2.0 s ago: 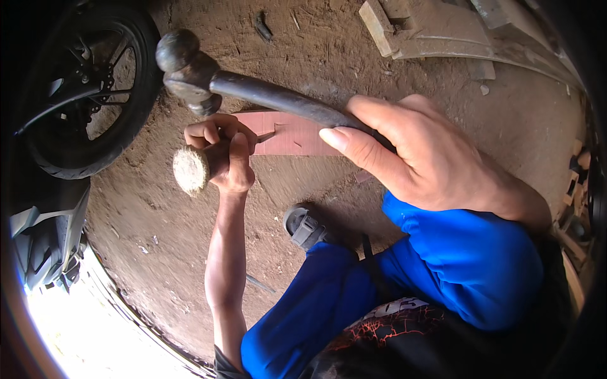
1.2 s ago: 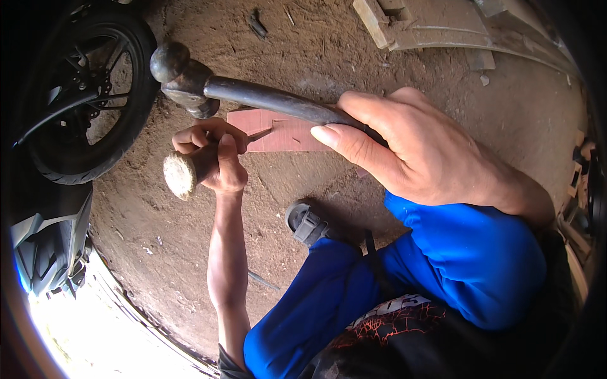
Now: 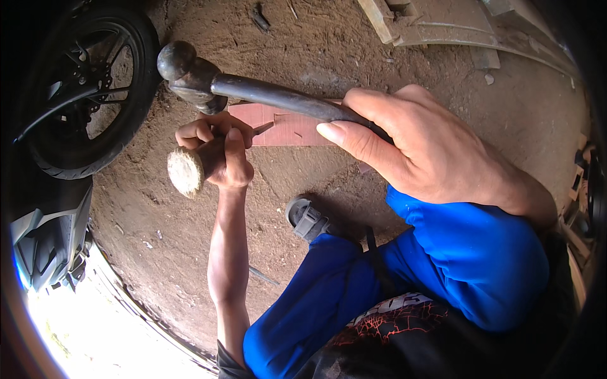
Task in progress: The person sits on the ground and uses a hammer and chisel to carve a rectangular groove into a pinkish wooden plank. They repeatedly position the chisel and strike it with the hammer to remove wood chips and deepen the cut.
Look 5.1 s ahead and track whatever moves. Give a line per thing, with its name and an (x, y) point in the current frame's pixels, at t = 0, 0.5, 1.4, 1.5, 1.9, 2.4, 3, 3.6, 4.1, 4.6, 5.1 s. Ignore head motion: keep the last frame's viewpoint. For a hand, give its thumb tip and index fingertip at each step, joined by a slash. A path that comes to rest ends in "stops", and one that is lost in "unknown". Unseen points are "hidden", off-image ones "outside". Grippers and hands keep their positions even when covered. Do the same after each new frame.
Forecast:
ball-peen hammer: (275, 96) (277, 96) (288, 131) (305, 97) (318, 95) (321, 18) hidden (372, 83) (384, 108) (391, 115) (410, 138)
wooden-handled chisel: (218, 153) (221, 150) (236, 141) (237, 139) (241, 126) (242, 114) (246, 102) (189, 134) (246, 157) (273, 178) (242, 165)
left hand: (234, 123)/(209, 133) (238, 122)/(211, 131) (259, 119)/(255, 116) (258, 123)/(249, 120) (257, 118)/(242, 113) (260, 113)/(235, 101) (262, 105)/(238, 89) (201, 117)/(189, 116) (258, 155)/(251, 118) (283, 178)/(271, 127) (271, 165)/(277, 150)
right hand: (334, 140)/(362, 132) (337, 140)/(363, 134) (366, 173)/(393, 158) (388, 156)/(412, 141) (382, 158)/(401, 149) (390, 123)/(422, 133) (450, 178)/(428, 154) (390, 103)/(407, 125) (389, 127)/(402, 136) (391, 133)/(403, 143) (415, 169)/(425, 176)

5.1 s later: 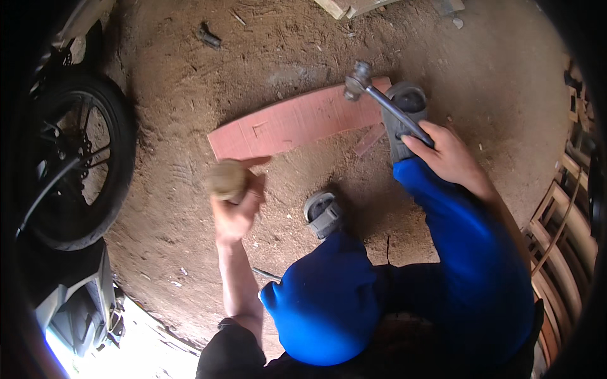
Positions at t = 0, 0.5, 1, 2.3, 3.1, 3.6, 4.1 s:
ball-peen hammer: (394, 109) (441, 125) (411, 87) (415, 173) (418, 175) (419, 175) (416, 171)
wooden-handled chisel: (232, 189) (142, 250) (168, 176) (195, 191) stops
left hand: (260, 181)/(262, 163) (118, 237)/(143, 242) (175, 150)/(182, 169) (196, 173)/(198, 185) (194, 163)/(197, 181) (191, 167)/(195, 181) (196, 167)/(204, 176)
right hand: (409, 139)/(421, 144) (467, 139)/(475, 127) (437, 116)/(462, 126) (446, 186)/(456, 175) (447, 187)/(457, 177) (448, 188)/(458, 178) (444, 187)/(454, 174)

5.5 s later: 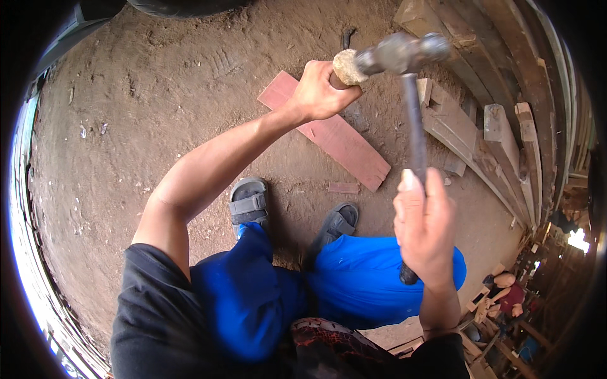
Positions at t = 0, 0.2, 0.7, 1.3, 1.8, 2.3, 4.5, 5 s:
ball-peen hammer: (415, 128) (549, 162) (520, 167) (424, 140) (363, 196) (326, 232) (336, 219) (336, 220)
wooden-handled chisel: (338, 80) (339, 78) (344, 82) (336, 84) (283, 60) (293, 79) (297, 78) (300, 74)
left hand: (356, 89)/(350, 80) (357, 87)/(351, 77) (358, 93)/(354, 85) (353, 87)/(353, 82) (301, 51)/(288, 62) (311, 71)/(298, 80) (313, 70)/(301, 77) (315, 63)/(308, 72)
right hand: (408, 181)/(404, 192) (509, 197)/(491, 195) (454, 182)/(444, 196) (419, 185)/(418, 198) (366, 218)/(374, 224) (334, 248)/(341, 248) (350, 242)/(349, 228) (352, 242)/(349, 227)

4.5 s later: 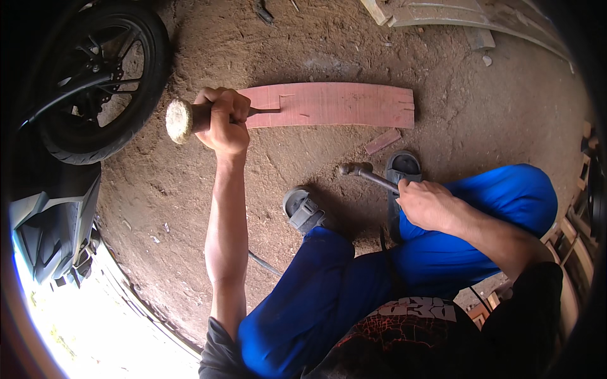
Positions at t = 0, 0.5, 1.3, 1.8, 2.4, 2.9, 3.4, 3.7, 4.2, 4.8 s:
ball-peen hammer: (387, 184) (387, 185) (385, 183) (385, 171) (320, 83) (307, 32) (331, 14) (333, 39) (481, 42) (457, 105)
wooden-handled chisel: (220, 116) (220, 111) (223, 109) (232, 100) (260, 77) (257, 80) (251, 84) (247, 83) (214, 104) (254, 142)
left hand: (225, 97)/(223, 111) (221, 89)/(224, 101) (233, 86)/(231, 99) (246, 79)/(248, 87) (277, 70)/(268, 62) (272, 68)/(270, 62) (268, 71)/(267, 74) (262, 71)/(265, 76) (218, 82)/(222, 94) (265, 145)/(258, 110)
right hand: (411, 201)/(406, 184) (413, 200)/(406, 183) (408, 200)/(405, 182) (400, 191)/(418, 185) (376, 144)/(399, 170) (376, 109)/(405, 154) (319, 137)/(350, 146) (325, 152)/(342, 149) (510, 117)/(509, 150) (477, 142)/(491, 151)

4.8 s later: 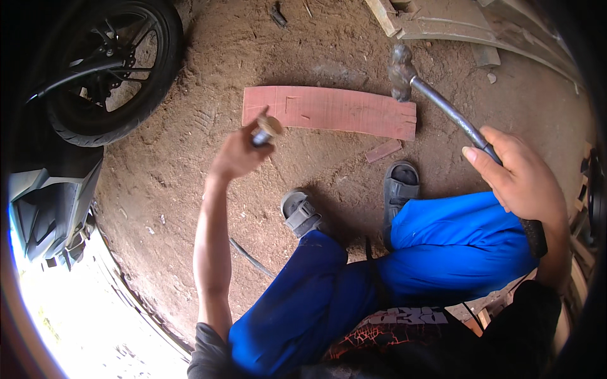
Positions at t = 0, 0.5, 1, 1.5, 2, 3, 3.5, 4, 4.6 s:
ball-peen hammer: (455, 116) (447, 124) (443, 139) (437, 131) (444, 135) (439, 137) (439, 137) (437, 135) (432, 132)
wooden-handled chisel: (257, 141) (284, 155) (307, 161) (296, 129) (267, 122) (225, 111) (228, 109) (228, 110) (228, 114)
left hand: (267, 145)/(263, 110) (294, 152)/(287, 108) (321, 162)/(311, 114) (305, 137)/(274, 98) (289, 113)/(288, 107) (235, 93)/(231, 108) (240, 89)/(234, 106) stops
right hand: (473, 152)/(487, 161) (467, 161)/(482, 163) (464, 177)/(480, 173) (462, 171)/(479, 166) (465, 174)/(481, 167) (464, 179)/(479, 169) (463, 178)/(479, 169) (461, 177)/(478, 166) (458, 174)/(474, 161)

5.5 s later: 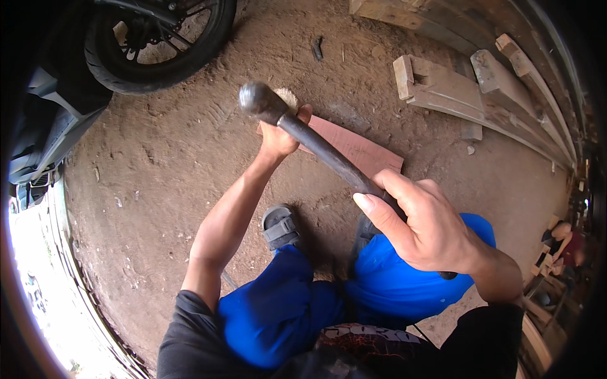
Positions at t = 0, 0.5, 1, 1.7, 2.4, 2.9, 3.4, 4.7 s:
ball-peen hammer: (327, 153) (345, 110) (328, 131) (331, 131) (369, 116) (439, 111) (415, 89) (377, 221)
wooden-handled chisel: (285, 106) (286, 113) (291, 111) (289, 111) (285, 109) (288, 108) (274, 104) (302, 182)
left hand: (307, 113)/(298, 111) (308, 109)/(303, 107) (315, 102)/(312, 105) (314, 106)/(312, 108) (308, 104)/(304, 108) (313, 104)/(309, 108) (291, 94)/(292, 102) (311, 201)/(322, 167)
right hand: (367, 204)/(378, 205) (374, 196)/(390, 204) (348, 178)/(365, 189) (353, 187)/(363, 194) (385, 169)/(382, 170) (444, 160)/(426, 185) (436, 169)/(425, 191) (395, 248)/(400, 236)

